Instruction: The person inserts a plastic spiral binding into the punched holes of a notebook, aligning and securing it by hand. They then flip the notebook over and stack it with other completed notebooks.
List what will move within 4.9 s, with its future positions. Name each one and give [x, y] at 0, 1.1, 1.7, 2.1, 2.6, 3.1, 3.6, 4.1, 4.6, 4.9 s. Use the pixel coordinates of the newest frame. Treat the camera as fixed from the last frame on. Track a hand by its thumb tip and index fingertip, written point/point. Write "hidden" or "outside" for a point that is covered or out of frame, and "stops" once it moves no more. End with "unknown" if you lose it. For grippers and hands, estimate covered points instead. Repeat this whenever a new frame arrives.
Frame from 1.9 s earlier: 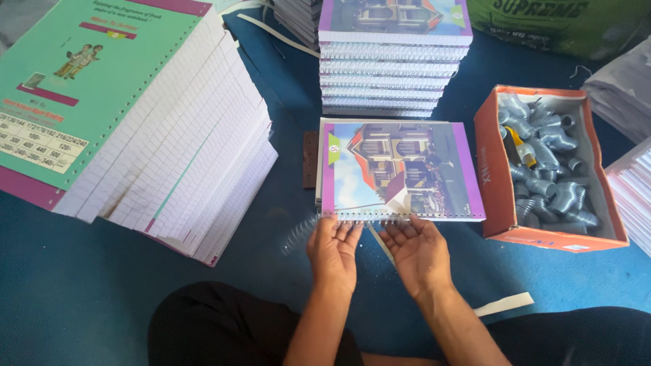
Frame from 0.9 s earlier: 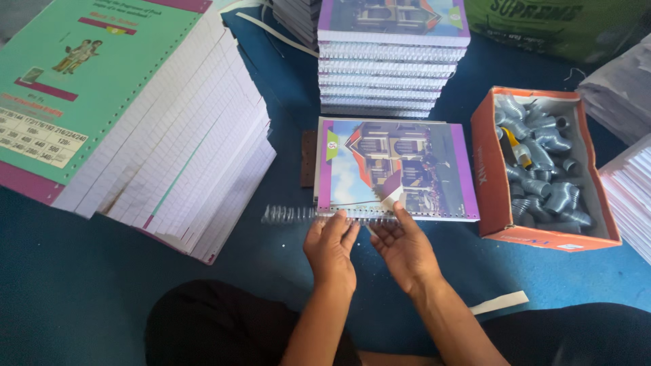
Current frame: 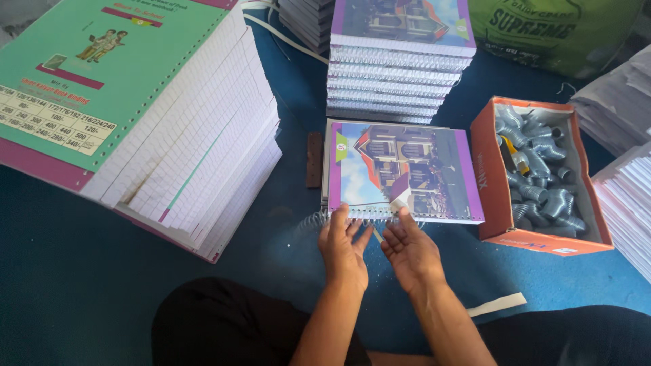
clear plastic spiral coil: [349, 219] [349, 216] [352, 216] [355, 216] [354, 216] [356, 216] [354, 217] [361, 217] stops
right hand: [407, 212]/[394, 222] [419, 209]/[405, 220] [412, 208]/[402, 221] [406, 211]/[396, 216] [431, 213]/[405, 217] [434, 206]/[408, 218] [416, 207]/[401, 220] [414, 210]/[403, 226] [406, 209]/[398, 221] [413, 212]/[403, 216]

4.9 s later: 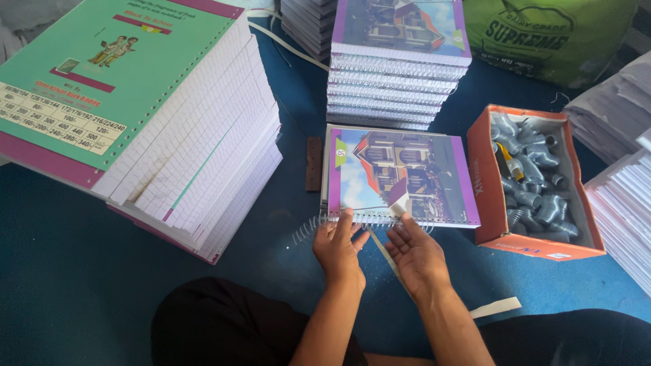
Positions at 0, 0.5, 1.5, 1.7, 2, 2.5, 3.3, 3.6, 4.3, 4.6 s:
left hand: [349, 209]/[348, 212] [338, 218]/[345, 212] [341, 206]/[347, 219] [341, 209]/[345, 211] [341, 205]/[347, 219] [353, 211]/[357, 221] [343, 212]/[345, 211] [346, 203]/[350, 216] [340, 211]/[343, 209] [333, 207]/[342, 212]
right hand: [409, 216]/[400, 220] [436, 221]/[418, 215] [418, 220]/[414, 215] [421, 212]/[409, 219] [409, 217]/[404, 214] [406, 219]/[400, 216] [403, 216]/[394, 223] [434, 223]/[413, 215] [437, 213]/[408, 227] [432, 218]/[414, 218]

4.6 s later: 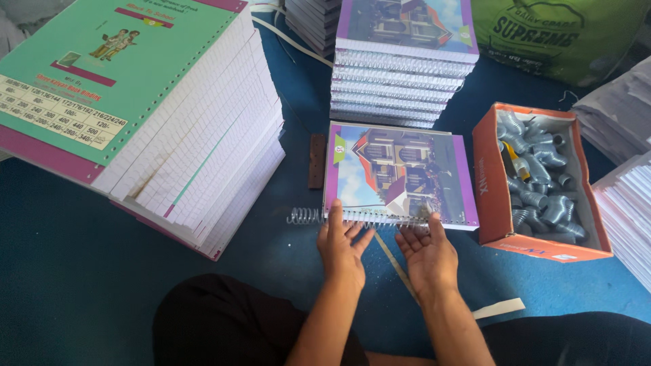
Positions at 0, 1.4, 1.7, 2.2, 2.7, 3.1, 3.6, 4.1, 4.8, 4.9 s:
left hand: [337, 205]/[346, 210] [356, 215]/[357, 209] [362, 210]/[364, 223] [351, 209]/[350, 222] [353, 209]/[354, 220] [352, 210]/[351, 216] [363, 211]/[358, 218] [357, 211]/[354, 218] [343, 207]/[348, 218] [338, 210]/[345, 214]
right hand: [438, 217]/[419, 216] [416, 211]/[406, 221] [408, 221]/[404, 217] [415, 220]/[404, 216] [445, 218]/[423, 213] [439, 217]/[420, 216] [430, 223]/[420, 220] [429, 219]/[417, 218] [454, 222]/[433, 216] [452, 221]/[431, 221]

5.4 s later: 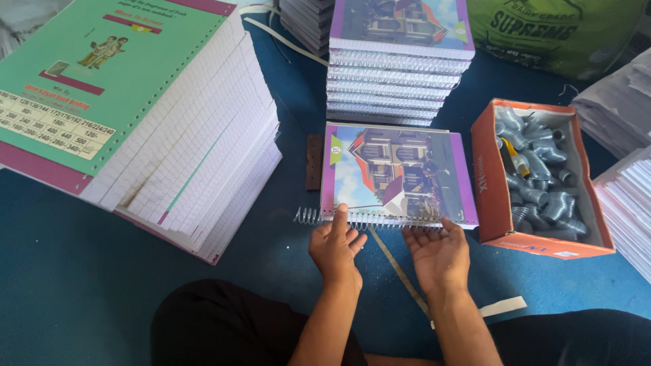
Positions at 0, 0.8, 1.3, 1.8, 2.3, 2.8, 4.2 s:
left hand: [344, 209]/[341, 221] [347, 212]/[345, 208] [351, 214]/[348, 206] [346, 216]/[348, 210] [351, 212]/[353, 211] [347, 212]/[348, 210] [334, 208]/[340, 217]
right hand: [448, 214]/[427, 208] [426, 211]/[416, 226] [410, 210]/[402, 224] [411, 212]/[401, 221] [418, 214]/[407, 228] [455, 213]/[430, 231] [428, 214]/[419, 222]

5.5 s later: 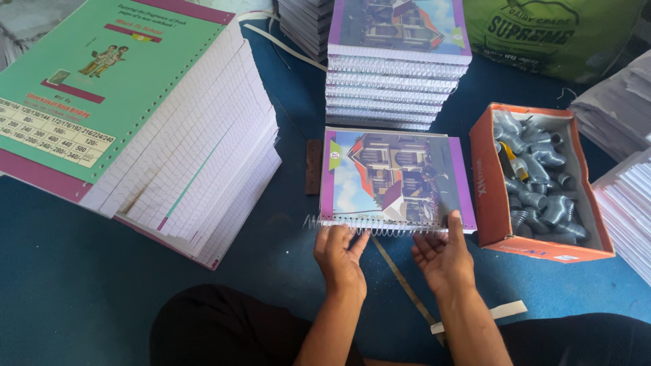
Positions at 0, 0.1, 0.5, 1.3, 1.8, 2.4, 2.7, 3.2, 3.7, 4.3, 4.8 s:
left hand: [344, 221]/[346, 215] [355, 226]/[349, 213] [335, 217]/[340, 216] [357, 217]/[353, 222] [338, 214]/[338, 224] [337, 213]/[337, 226] [364, 223]/[360, 219] [347, 213]/[352, 218] [345, 219]/[344, 211] [345, 214]/[347, 223] [366, 219]/[361, 224]
right hand: [458, 212]/[431, 227] [460, 217]/[428, 227] [428, 218]/[420, 227] [424, 222]/[416, 216] [424, 223]/[415, 220] [429, 223]/[423, 219] [429, 214]/[420, 230] [460, 214]/[437, 233] [464, 224]/[445, 222] [452, 226]/[437, 219] [424, 228]/[414, 223]

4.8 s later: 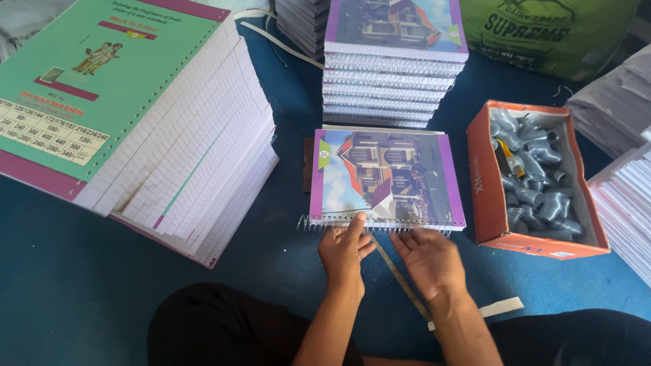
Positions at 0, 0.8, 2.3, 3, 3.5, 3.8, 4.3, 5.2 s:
left hand: [362, 217]/[357, 222] [331, 215]/[338, 214] [355, 214]/[354, 222] [340, 219]/[342, 218] [352, 221]/[349, 214] [340, 214]/[346, 220] [340, 216]/[340, 223] [350, 219]/[347, 222]
right hand: [421, 225]/[410, 221] [414, 215]/[406, 223] [458, 220]/[434, 225] [457, 216]/[433, 219] [455, 215]/[432, 229] [431, 224]/[424, 221] [426, 225]/[423, 223] [428, 227]/[417, 226]

